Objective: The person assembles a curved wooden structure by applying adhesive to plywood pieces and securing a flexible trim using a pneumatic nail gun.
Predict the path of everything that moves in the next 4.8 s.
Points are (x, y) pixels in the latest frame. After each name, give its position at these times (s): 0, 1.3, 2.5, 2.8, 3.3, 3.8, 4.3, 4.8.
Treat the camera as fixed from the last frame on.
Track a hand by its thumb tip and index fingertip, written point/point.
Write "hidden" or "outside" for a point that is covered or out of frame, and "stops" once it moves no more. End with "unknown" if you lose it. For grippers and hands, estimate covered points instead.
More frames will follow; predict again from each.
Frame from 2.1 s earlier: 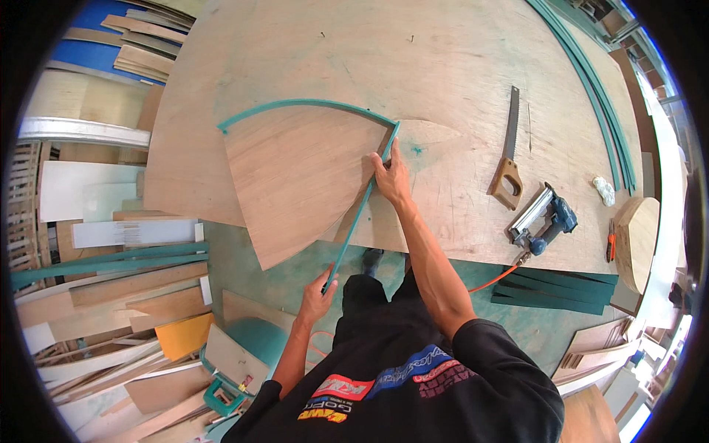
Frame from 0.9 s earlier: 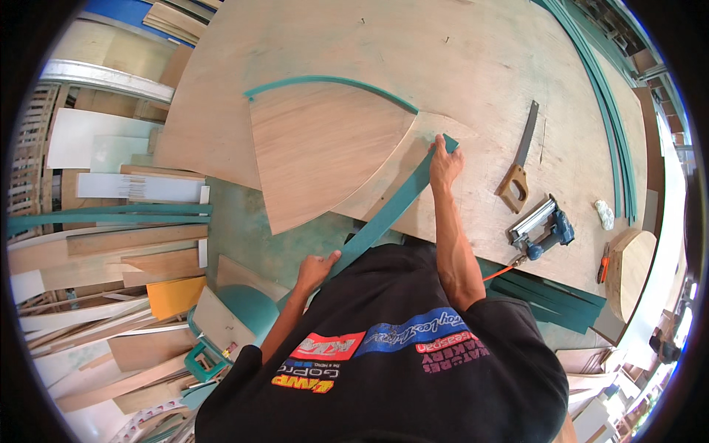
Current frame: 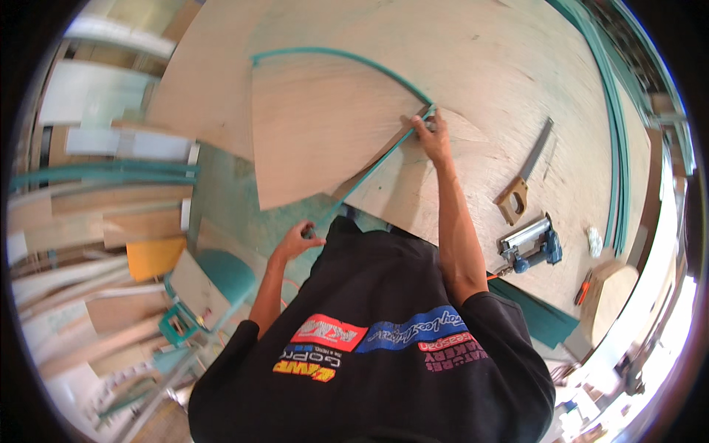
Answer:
curved plywood panel with teal trim: (325, 122) (318, 120) (319, 117) (319, 118) (317, 120) (314, 122) (309, 109) (304, 127)
loose teal trim strip: (371, 172) (400, 134) (403, 132) (402, 132) (396, 129) (383, 180) (402, 172) (402, 172)
left hand: (322, 238)/(315, 231) (393, 142)/(391, 129) (402, 138)/(397, 138) (401, 138)/(397, 137) (399, 137)/(395, 135) (342, 143)/(337, 140) (259, 161)/(255, 169) (254, 180)/(251, 197)
right hand: (413, 118)/(433, 107) (408, 114)/(422, 101) (407, 111)/(420, 103) (407, 109)/(422, 102) (401, 110)/(416, 103) (452, 137)/(455, 135) (510, 154)/(514, 153) (581, 246)/(597, 242)

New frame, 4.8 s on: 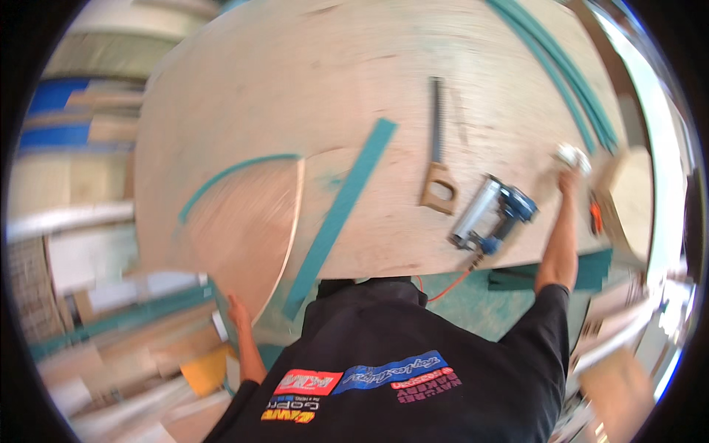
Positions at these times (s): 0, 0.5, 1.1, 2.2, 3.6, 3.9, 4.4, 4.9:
white plastic glue bag: (573, 158) (551, 140) (349, 197) (327, 196) (312, 205) (310, 218) (309, 243) (294, 330)
left hand: (230, 290)/(238, 302) (205, 295)/(205, 310) (201, 294)/(214, 299) (206, 296)/(214, 292) (209, 295)/(217, 294) (208, 297)/(216, 294) (213, 292)/(224, 290) (232, 279)/(248, 265)
right hand: (563, 169)/(576, 152) (550, 146)/(554, 142) (354, 159)/(341, 161) (313, 154)/(309, 164) (301, 157)/(302, 173) (297, 168)/(299, 182) (291, 190)/(293, 207) (272, 281)/(280, 301)

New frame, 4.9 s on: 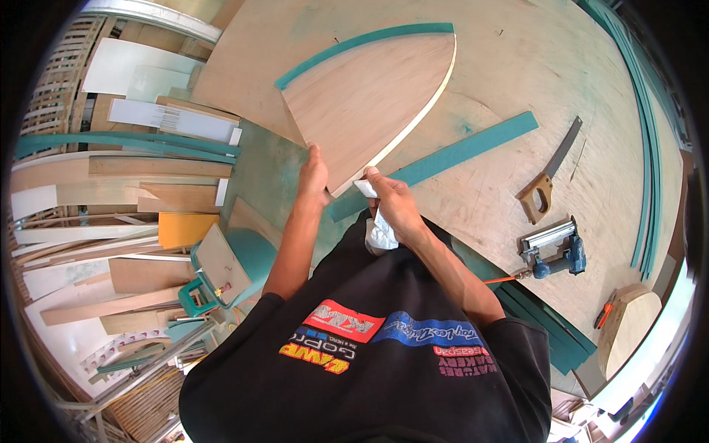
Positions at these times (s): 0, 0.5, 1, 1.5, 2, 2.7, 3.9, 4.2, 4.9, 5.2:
white plastic glue bag: (379, 227) (380, 229) (384, 223) (406, 195) (420, 173) (440, 147) (519, 150) (535, 149) (533, 162) (533, 162)
left hand: (316, 143)/(337, 141) (322, 142)/(345, 138) (321, 139)/(344, 134) (313, 141)/(332, 139) (306, 144)/(324, 142) (301, 146)/(320, 148) (298, 145)/(316, 146) (299, 144)/(320, 143) (310, 142)/(329, 140) (307, 140)/(329, 138)
right hand: (372, 168)/(363, 191) (367, 175)/(357, 187) (368, 166)/(360, 179) (405, 133)/(393, 148) (421, 115)/(410, 128) (444, 91)/(438, 109) (526, 135)/(527, 131) (527, 147)/(550, 143) (434, 116)/(444, 82) (425, 129)/(437, 96)

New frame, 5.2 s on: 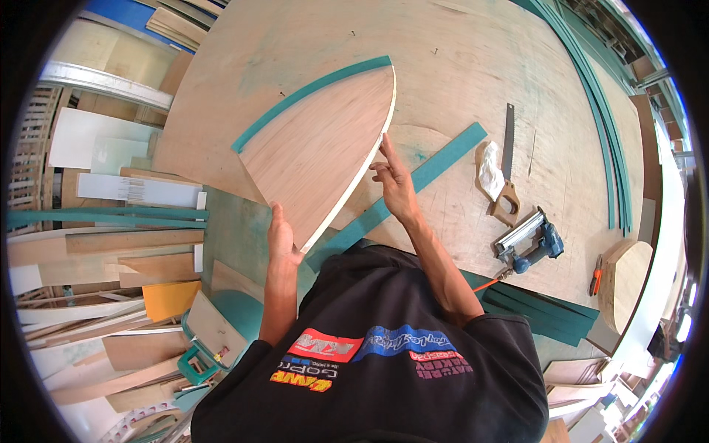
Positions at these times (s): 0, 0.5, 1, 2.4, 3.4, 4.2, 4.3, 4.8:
curved plywood panel with teal trim: (317, 142) (318, 141) (319, 134) (299, 169) stops
left hand: (274, 202)/(294, 195) (277, 199)/(296, 189) (288, 192)/(309, 179) (224, 215)/(232, 212) (224, 216)/(232, 218) unknown
right hand: (382, 169)/(386, 135) (365, 204)/(366, 169) (356, 228)/(353, 189) (415, 120)/(406, 111) (414, 111)/(402, 105) (414, 123)/(406, 110) (414, 123)/(405, 109) (407, 129)/(399, 116)

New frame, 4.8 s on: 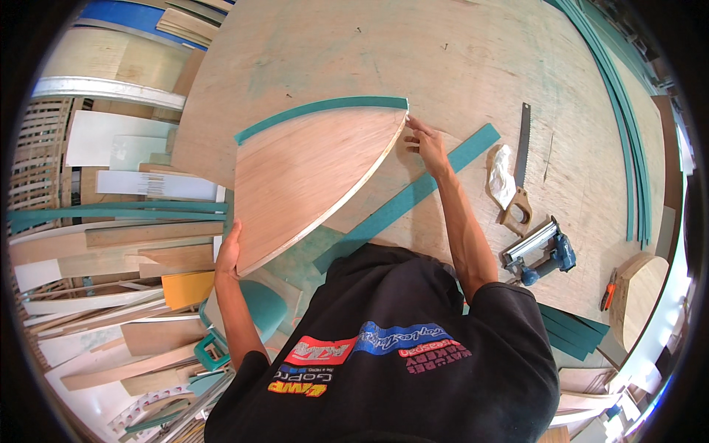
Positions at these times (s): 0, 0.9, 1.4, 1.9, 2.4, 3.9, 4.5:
curved plywood panel with teal trim: (307, 172) (307, 169) (309, 169) (311, 170) (310, 173) (322, 167) (321, 169)
left hand: (236, 219)/(245, 219) (244, 221)/(255, 219) (249, 221)/(262, 221) (251, 222)/(264, 222) (252, 223)/(265, 223) (277, 222)/(295, 217) (279, 223)/(300, 216)
right hand: (416, 131)/(408, 116) (397, 168)/(392, 147) (405, 158)/(404, 138) (395, 174)/(393, 150) (412, 157)/(403, 139) (380, 207)/(383, 178) (387, 216)/(377, 191)

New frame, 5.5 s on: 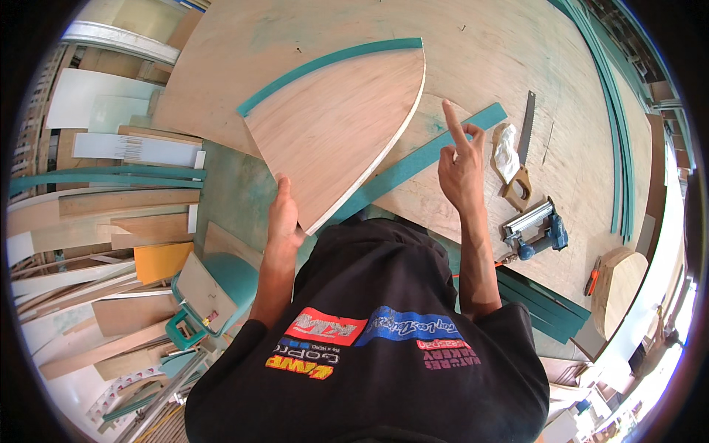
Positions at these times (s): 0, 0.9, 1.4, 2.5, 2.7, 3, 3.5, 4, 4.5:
curved plywood panel with teal trim: (332, 120) (329, 128) (327, 126) (320, 129) (306, 127) (303, 133) (307, 125) (307, 116) (307, 116)
loose teal trim strip: (412, 164) (412, 164) (412, 164) (412, 164) (412, 164) (412, 164) (394, 165) (376, 173) (349, 195)
left hand: (283, 174)/(302, 171) (274, 178)/(291, 178) (272, 179)/(292, 177) (258, 177)/(273, 176) (230, 170)/(242, 171) (225, 170)/(234, 173) (237, 154)/(236, 171) (278, 152)/(266, 148) (311, 225)/(316, 209)
right hand: (449, 153)/(444, 107) (426, 168)/(415, 142) (439, 143)/(426, 117) (449, 148)/(464, 140) (447, 153)/(463, 145) (446, 155)/(473, 149) (430, 145)/(470, 147) (386, 175)/(423, 174) (359, 179)/(402, 167)

